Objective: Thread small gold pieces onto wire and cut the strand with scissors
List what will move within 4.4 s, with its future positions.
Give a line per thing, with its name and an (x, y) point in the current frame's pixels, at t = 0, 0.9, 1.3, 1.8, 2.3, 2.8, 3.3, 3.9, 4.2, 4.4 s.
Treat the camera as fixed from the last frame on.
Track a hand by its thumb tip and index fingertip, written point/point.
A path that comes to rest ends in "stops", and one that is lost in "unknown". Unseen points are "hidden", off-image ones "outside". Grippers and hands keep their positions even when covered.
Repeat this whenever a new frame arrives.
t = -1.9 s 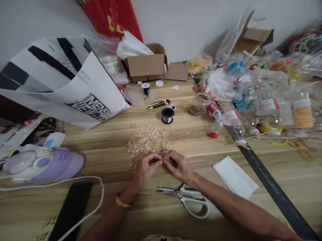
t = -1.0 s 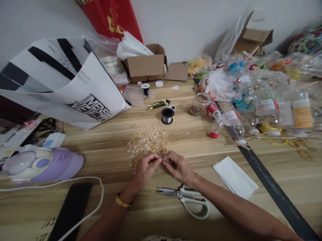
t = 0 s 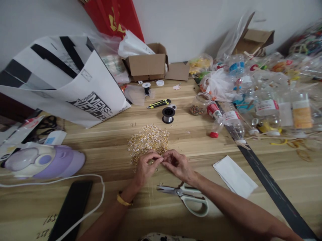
left hand: (162, 158)/(163, 162) (160, 159)/(160, 164) (151, 151)/(152, 155) (137, 140)/(139, 140) (137, 140)/(139, 142) (139, 138)/(140, 141) (139, 138)/(140, 140) (157, 155)/(156, 156) (161, 159)/(160, 158) (162, 160)/(160, 159)

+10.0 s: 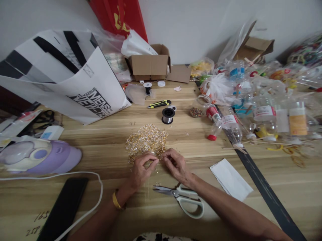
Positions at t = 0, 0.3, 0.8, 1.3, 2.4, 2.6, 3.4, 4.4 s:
left hand: (158, 160)/(158, 164) (159, 160)/(159, 164) (158, 162)/(158, 165) (151, 166)/(152, 167) (151, 159)/(153, 161) (151, 156)/(151, 158) (153, 155)/(153, 158) (155, 153)/(154, 155)
right hand: (165, 159)/(163, 160) (160, 167)/(160, 161) (162, 163)/(160, 165) (164, 159)/(164, 161) stops

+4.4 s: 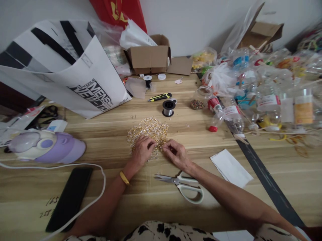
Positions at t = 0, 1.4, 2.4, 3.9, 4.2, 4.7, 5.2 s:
thin wire strand with gold beads: (160, 149) (160, 148) (156, 152) (157, 154) stops
left hand: (156, 144)/(155, 146) (159, 144)/(157, 142) (161, 145)/(159, 144) (157, 154)/(159, 153) (158, 161)/(158, 160) (160, 159)/(158, 158) (157, 156)/(157, 160)
right hand: (164, 149)/(164, 151) (163, 151)/(163, 153) (158, 161)/(159, 164) (160, 155)/(161, 157) (160, 155)/(161, 156) stops

